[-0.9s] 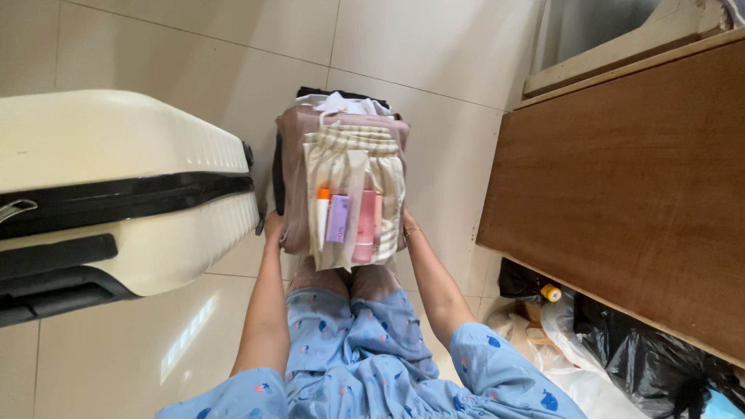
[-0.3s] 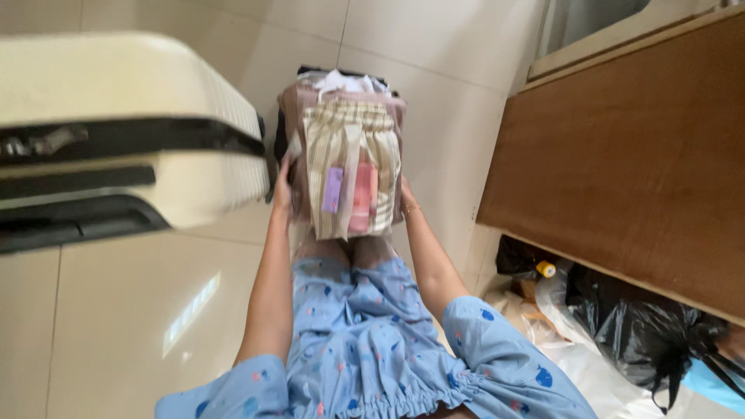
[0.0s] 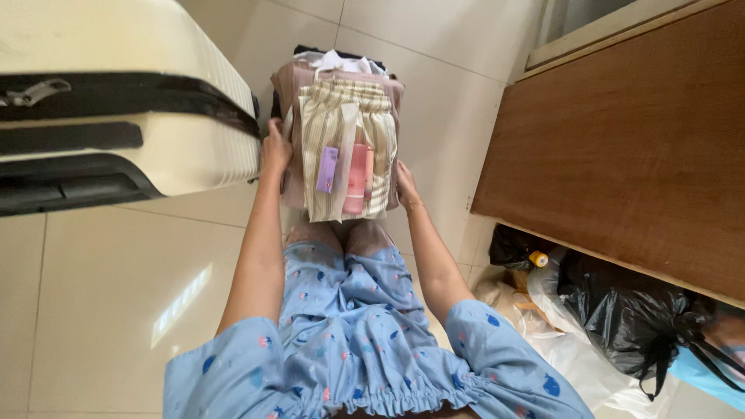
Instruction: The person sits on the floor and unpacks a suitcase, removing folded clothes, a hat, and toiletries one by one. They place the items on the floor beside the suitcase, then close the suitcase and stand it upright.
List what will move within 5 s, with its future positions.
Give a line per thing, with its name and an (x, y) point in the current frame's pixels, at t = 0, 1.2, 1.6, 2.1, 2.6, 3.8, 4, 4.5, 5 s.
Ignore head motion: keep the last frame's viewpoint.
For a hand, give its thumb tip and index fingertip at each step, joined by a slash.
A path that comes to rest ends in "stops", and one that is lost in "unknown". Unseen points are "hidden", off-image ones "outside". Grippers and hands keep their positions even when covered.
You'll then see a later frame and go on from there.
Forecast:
stack of folded clothes: (339, 135) (328, 159) stops
white bottle with orange cap: hidden (302, 140) (314, 137) (318, 133) (309, 136) (356, 128) stops
small purple box: (327, 170) (327, 170) (327, 170) (332, 147) (319, 147) (372, 140) stops
pink bottle: (355, 178) (355, 178) (355, 178) (354, 164) (344, 160) (399, 155) stops
left hand: (284, 138)/(277, 117) (300, 156)/(295, 128) (321, 144)/(314, 130) (347, 157)/(318, 114) (313, 141)/(298, 121) (309, 140)/(306, 126) (313, 136)/(311, 122) (339, 136)/(333, 121) (341, 170)/(324, 140)
right hand: (393, 156)/(387, 154) (408, 177)/(399, 172) (401, 162)/(396, 152) (369, 149)/(372, 138) (358, 144)/(360, 138) (403, 160)/(398, 152) (421, 158)/(415, 150) (471, 146)/(464, 137) (467, 138)/(460, 121)

